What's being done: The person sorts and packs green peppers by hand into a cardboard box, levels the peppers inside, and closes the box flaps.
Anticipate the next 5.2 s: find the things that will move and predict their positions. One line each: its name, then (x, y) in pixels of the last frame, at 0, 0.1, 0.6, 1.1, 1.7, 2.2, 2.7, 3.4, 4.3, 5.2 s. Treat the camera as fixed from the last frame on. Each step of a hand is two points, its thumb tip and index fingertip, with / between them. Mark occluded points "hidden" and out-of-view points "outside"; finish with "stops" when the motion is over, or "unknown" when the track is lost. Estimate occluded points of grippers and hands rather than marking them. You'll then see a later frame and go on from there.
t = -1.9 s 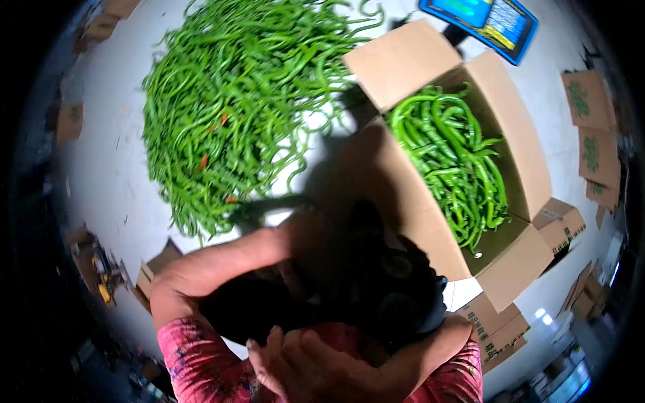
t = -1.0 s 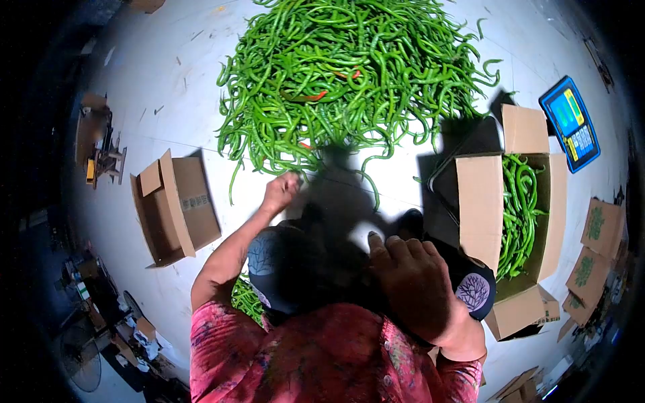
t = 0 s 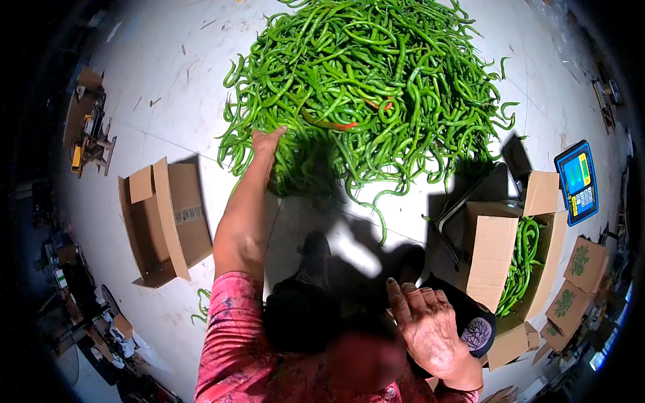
bunch of green peppers: (274, 143) (276, 143) (276, 162) (345, 238) (501, 293) (511, 309) (526, 307) (444, 348) (537, 305) (550, 291)
left hand: (285, 128)/(266, 131) (288, 130)/(279, 132) (269, 130)/(270, 132) (358, 155)/(368, 140) (556, 275)/(546, 231) (522, 321)/(535, 241) (515, 270)/(517, 231) (518, 325)/(520, 266) (492, 179)/(487, 171) (571, 353)/(590, 335)
right hand: (404, 316)/(398, 281) (404, 315)/(398, 280) (406, 308)/(404, 278) (459, 314)/(467, 293) (467, 314)/(491, 267) (507, 332)/(508, 288) (527, 328)/(530, 291) (433, 361)/(438, 346) (557, 295)/(554, 278) (547, 297)/(554, 280)

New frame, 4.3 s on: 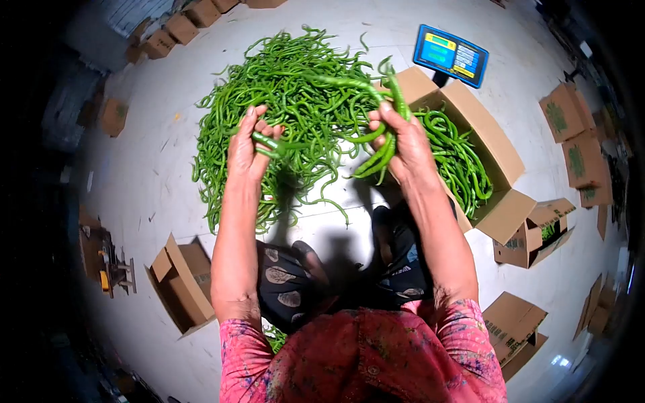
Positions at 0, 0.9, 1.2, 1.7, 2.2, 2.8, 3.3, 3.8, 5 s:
bunch of green peppers: (388, 129) (384, 112) (367, 120) (358, 134) (354, 127) (381, 133) (365, 135) (349, 136) (352, 123)
small bunch of green peppers: hidden hidden hidden (291, 137) (340, 130) (285, 87) (480, 123) hidden hidden
left hand: (250, 110)/(261, 109) (414, 101)/(416, 74) (314, 111)/(314, 104) (286, 117)/(293, 110) (351, 150)/(348, 140) (295, 98)/(298, 88) (466, 123)/(470, 108) (427, 320)/(423, 317) (411, 289)/(418, 260)
right hand: (381, 106)/(377, 104) (373, 115)/(370, 105) (358, 114)/(352, 103) (355, 114)/(344, 110) (353, 116)/(339, 112) (386, 99)/(373, 110) (353, 121)/(346, 125) (339, 121)/(337, 130) (336, 124)/(338, 120)

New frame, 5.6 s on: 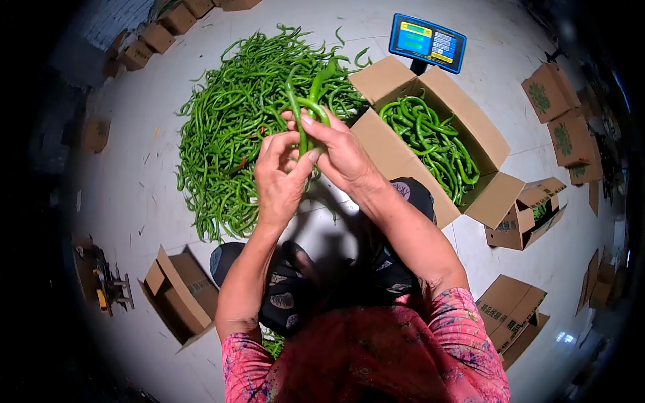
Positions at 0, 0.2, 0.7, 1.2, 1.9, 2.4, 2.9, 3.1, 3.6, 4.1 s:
bunch of green peppers: (308, 111) (323, 110) (276, 145) (265, 156) (503, 143) hidden hidden hidden hidden hidden
long green pepper: hidden hidden hidden (360, 96) (305, 118) (342, 86) (291, 73) (320, 86) (431, 118) (466, 120)
left hand: (312, 154)/(303, 137) (268, 141)/(271, 133) (281, 146)/(282, 138) (250, 143)/(261, 130) (479, 142)/(497, 122) (353, 82)/(342, 69) (289, 70)/(293, 65) (320, 80)/(325, 77) (436, 110)/(437, 112) (451, 159)/(454, 153)
right hand: (307, 115)/(296, 107) (319, 108)/(306, 105) (279, 159)/(284, 136) (347, 97)/(338, 90) (297, 130)/(294, 131) (337, 115)/(334, 104) (312, 170)/(308, 147) (302, 209)/(297, 205) (306, 232)/(300, 230) (303, 244)/(296, 242)

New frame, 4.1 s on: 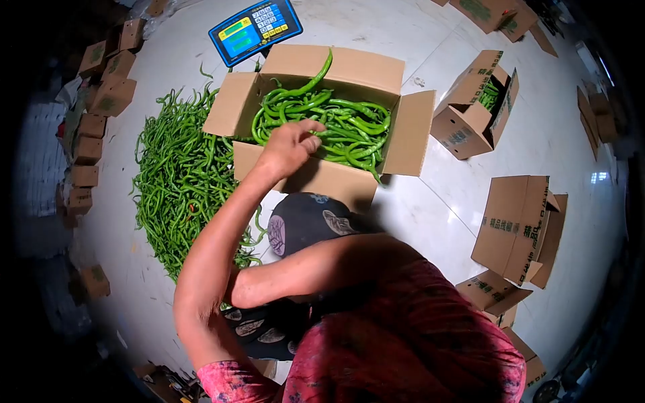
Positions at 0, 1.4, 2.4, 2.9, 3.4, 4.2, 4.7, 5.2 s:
long green pepper: (306, 88) (319, 80) (341, 83) (332, 85) hidden hidden hidden hidden
left hand: (316, 141)/(320, 128) (314, 95)/(310, 81) (322, 87)/(332, 79) (320, 86)/(327, 78) (190, 174)/(190, 165) (257, 291)/(259, 290) (208, 281)/(207, 278) (183, 247)/(178, 234)
right hand: (246, 300)/(243, 299) (246, 318)/(238, 320) (254, 312)/(239, 316) (253, 318)/(238, 324) (226, 304)/(214, 298) (166, 379)/(140, 369) (189, 320)/(179, 318) (201, 314)/(186, 310)

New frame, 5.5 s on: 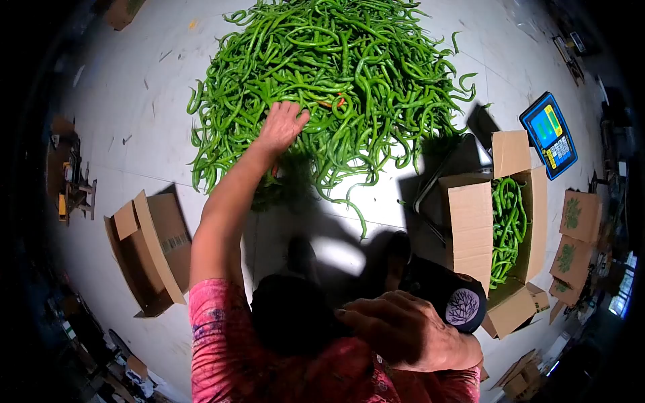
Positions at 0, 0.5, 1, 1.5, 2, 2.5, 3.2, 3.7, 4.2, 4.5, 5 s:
bunch of green peppers: (290, 113) (293, 136) (275, 104) (317, 195) (450, 287) (402, 290) (389, 279) (421, 284) (380, 237) (395, 241) (417, 250)
dark green hooked pepper: hidden hidden hidden (370, 258) (491, 339) (515, 312) (456, 326) (495, 310) (517, 310) (568, 292) (535, 281)
left hand: (294, 124)/(305, 112) (298, 145)/(305, 142) (291, 126)/(281, 108) (328, 151)/(324, 88) (483, 284)/(479, 202) (427, 264)/(444, 220) (382, 225)/(423, 206) (451, 247)/(448, 219) (401, 204)/(405, 188) (420, 221)/(424, 199) (441, 230)/(438, 215)
right hand: (369, 338)/(346, 311) (371, 339)/(351, 313) (374, 331)/(358, 310) (427, 303)/(437, 278) (444, 326)/(436, 303) (483, 294)/(470, 273) (405, 316)/(416, 282) (458, 289)/(452, 271) (493, 287)/(484, 257) (555, 280)/(553, 255) (532, 283)/(531, 275)

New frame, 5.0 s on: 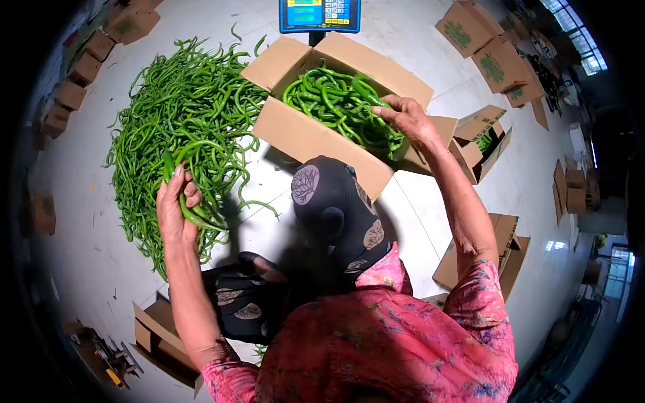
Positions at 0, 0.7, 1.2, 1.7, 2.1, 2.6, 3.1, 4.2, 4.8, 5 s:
bunch of green peppers: (185, 189) (194, 180) (193, 181) (193, 187) (178, 180) (150, 192) (172, 189) (208, 155) (223, 150) (258, 137)
dark green hooked pepper: (375, 101) (386, 81) (371, 90) stops
curved green pepper: hidden hidden hidden hidden hidden hidden hidden hidden (199, 156) (183, 150)
left hand: (177, 170)/(180, 164) (189, 164)/(191, 163) (186, 161)/(191, 156) (183, 164)/(193, 158) (154, 162)/(175, 147) (132, 180)/(143, 156) (171, 182)/(178, 164) (218, 186)/(202, 162) (203, 173)/(201, 164) (187, 161)/(193, 155)
right hand: (376, 105)/(376, 102) (388, 75)/(374, 73) (381, 100)/(383, 92) (387, 110)/(393, 102) (268, 156)/(261, 143) (209, 245)/(215, 244) (220, 121)/(208, 126) (201, 160)/(193, 163) (211, 147)/(209, 147) (244, 115)/(240, 121)

